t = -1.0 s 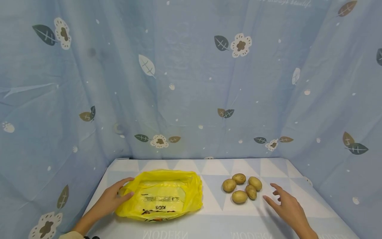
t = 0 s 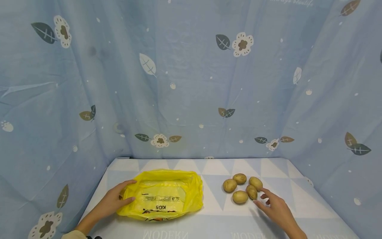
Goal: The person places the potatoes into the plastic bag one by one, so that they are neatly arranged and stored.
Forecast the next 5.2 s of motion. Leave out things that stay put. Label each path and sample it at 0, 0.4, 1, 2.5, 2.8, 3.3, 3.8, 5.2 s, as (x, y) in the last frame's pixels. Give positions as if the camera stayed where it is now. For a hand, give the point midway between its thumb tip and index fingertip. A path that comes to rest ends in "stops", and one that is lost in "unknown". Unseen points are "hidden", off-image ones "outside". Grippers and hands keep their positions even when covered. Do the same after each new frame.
yellow-brown potato: (240, 197) (240, 197) (240, 197) (240, 197) (240, 196) (240, 197) (240, 195) (227, 186)
right hand: (254, 196) (250, 197) (245, 199) (239, 197) (238, 198) (236, 199) (237, 196) (224, 188)

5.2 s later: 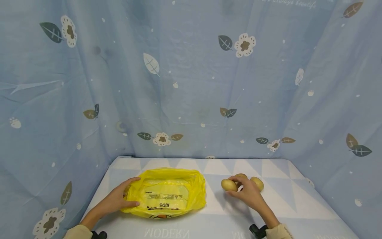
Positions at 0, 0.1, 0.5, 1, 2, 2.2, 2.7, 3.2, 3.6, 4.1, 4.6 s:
yellow-brown potato: (229, 185) (228, 185) (224, 183) (218, 182) (206, 181) (203, 182) (195, 182) (186, 183) (181, 181) (176, 180) (169, 178)
right hand: (226, 187) (225, 186) (221, 185) (215, 183) (202, 183) (199, 183) (191, 184) (183, 185) (177, 183) (171, 181) (164, 180)

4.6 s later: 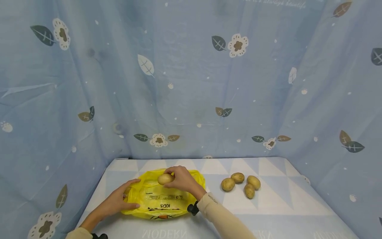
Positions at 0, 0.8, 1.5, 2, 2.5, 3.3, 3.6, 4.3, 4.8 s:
yellow-brown potato: (166, 179) (161, 177) (155, 182) (155, 185) stops
right hand: (161, 181) (157, 179) (151, 185) (151, 186) (151, 187) (169, 174) (180, 172) (206, 169) (219, 171)

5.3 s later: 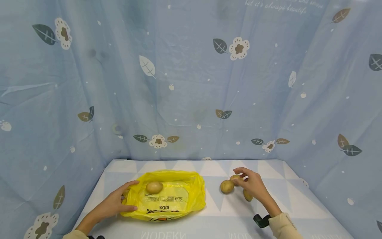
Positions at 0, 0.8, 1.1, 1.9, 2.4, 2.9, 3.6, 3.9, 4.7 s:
yellow-brown potato: (253, 184) (253, 184) (253, 184) (253, 184) (253, 184) (253, 184) (256, 181) (255, 179) (245, 176)
right hand: (232, 176) (248, 181) (252, 182) (253, 183) (252, 184) (251, 184) (254, 181) (252, 179) (243, 176)

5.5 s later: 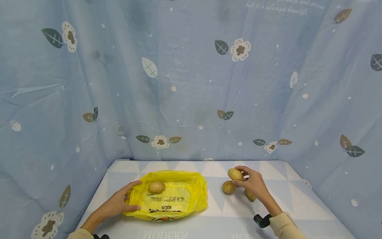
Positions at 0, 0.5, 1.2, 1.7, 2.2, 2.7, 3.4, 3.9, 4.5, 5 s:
yellow-brown potato: (235, 175) (229, 173) (220, 174) (213, 174) (205, 175) (198, 176) (188, 178) (183, 178) (178, 179) (175, 180)
right hand: (232, 175) (226, 174) (217, 175) (210, 175) (201, 176) (194, 177) (185, 179) (179, 180) (174, 181) (170, 182)

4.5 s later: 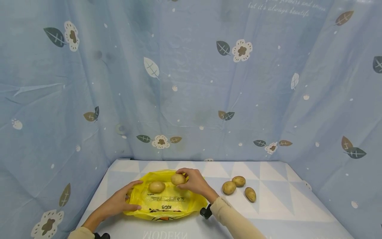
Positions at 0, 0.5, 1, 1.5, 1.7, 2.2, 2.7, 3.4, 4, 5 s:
yellow-brown potato: (178, 179) (175, 181) (171, 182) (173, 184) stops
right hand: (174, 181) (170, 182) (168, 183) (169, 185) (169, 185) (171, 184) (183, 173) (208, 173) (225, 173) (238, 178)

